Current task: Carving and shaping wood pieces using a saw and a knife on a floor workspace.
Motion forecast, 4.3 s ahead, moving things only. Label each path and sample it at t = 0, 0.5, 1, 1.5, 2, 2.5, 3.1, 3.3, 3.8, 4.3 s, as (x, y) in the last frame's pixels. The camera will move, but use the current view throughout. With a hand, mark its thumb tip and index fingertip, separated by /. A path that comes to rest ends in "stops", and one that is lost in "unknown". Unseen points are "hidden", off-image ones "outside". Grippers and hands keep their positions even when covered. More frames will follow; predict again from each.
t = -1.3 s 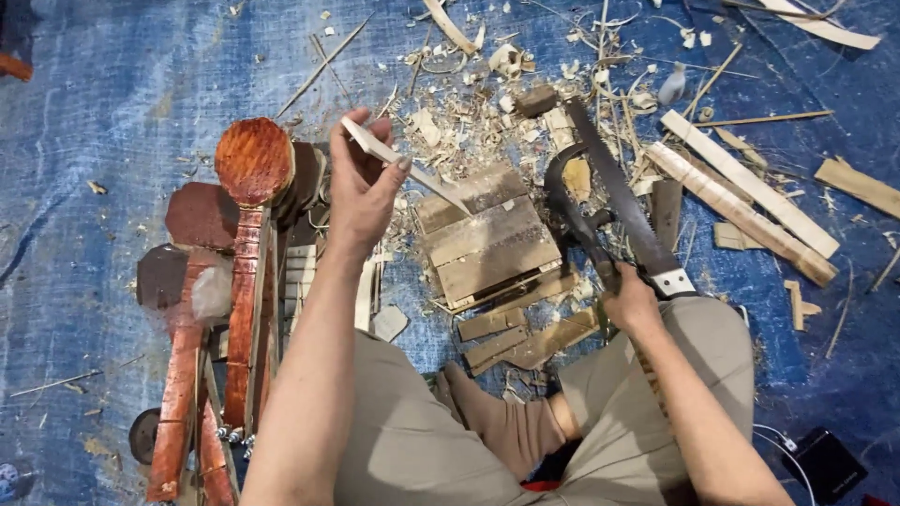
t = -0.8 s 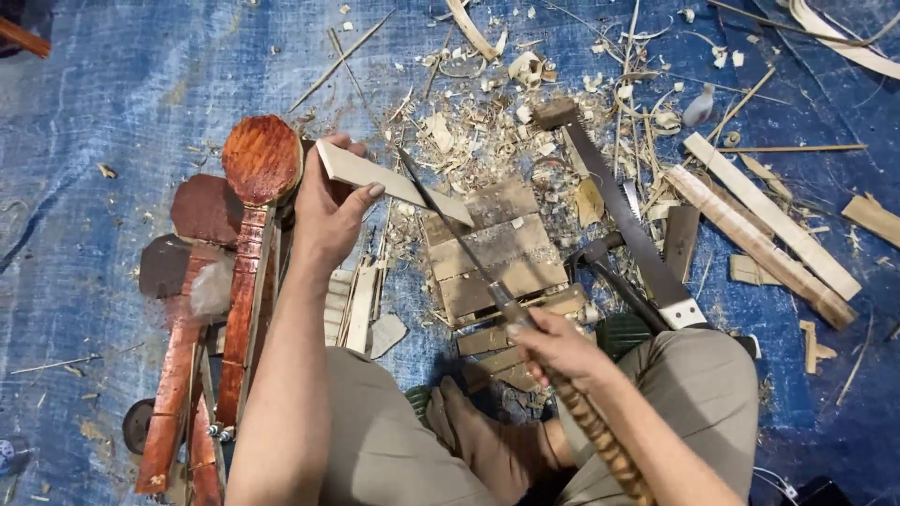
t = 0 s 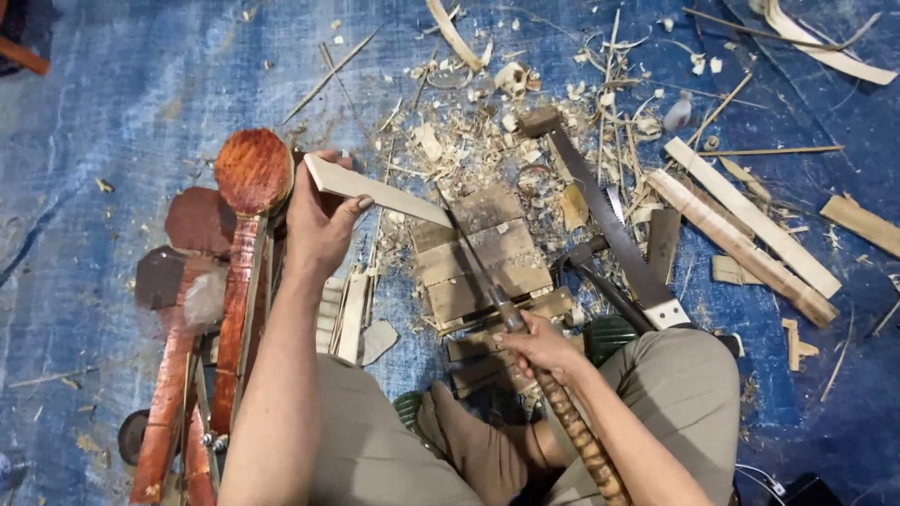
pale flat wooden slat: (380, 193) (381, 191) (381, 203) (394, 202) (392, 203) (388, 214) (384, 227) (355, 254) (272, 302) (492, 262)
hooked knife with long ridged wooden handle: (512, 319) (511, 318) (517, 322) (531, 327) (528, 329) (531, 337) (662, 299) (646, 286) (656, 323) (656, 323)
left hand: (373, 197)/(335, 154) (378, 196)/(338, 151) (361, 184)/(344, 158) (391, 189)/(381, 168) (391, 196)/(388, 174) (381, 200)/(374, 179) (340, 191)/(345, 189) (308, 220)/(313, 205) (212, 288)/(212, 264) (367, 276)/(357, 262)
right hand: (499, 341)/(507, 334) (500, 341)/(507, 335) (507, 344)/(512, 336) (519, 350)/(524, 339) (515, 347)/(519, 337) (521, 347)/(525, 333) (648, 290)/(661, 281) (627, 276)/(625, 269) (446, 379)/(440, 321) (524, 324)/(528, 312)

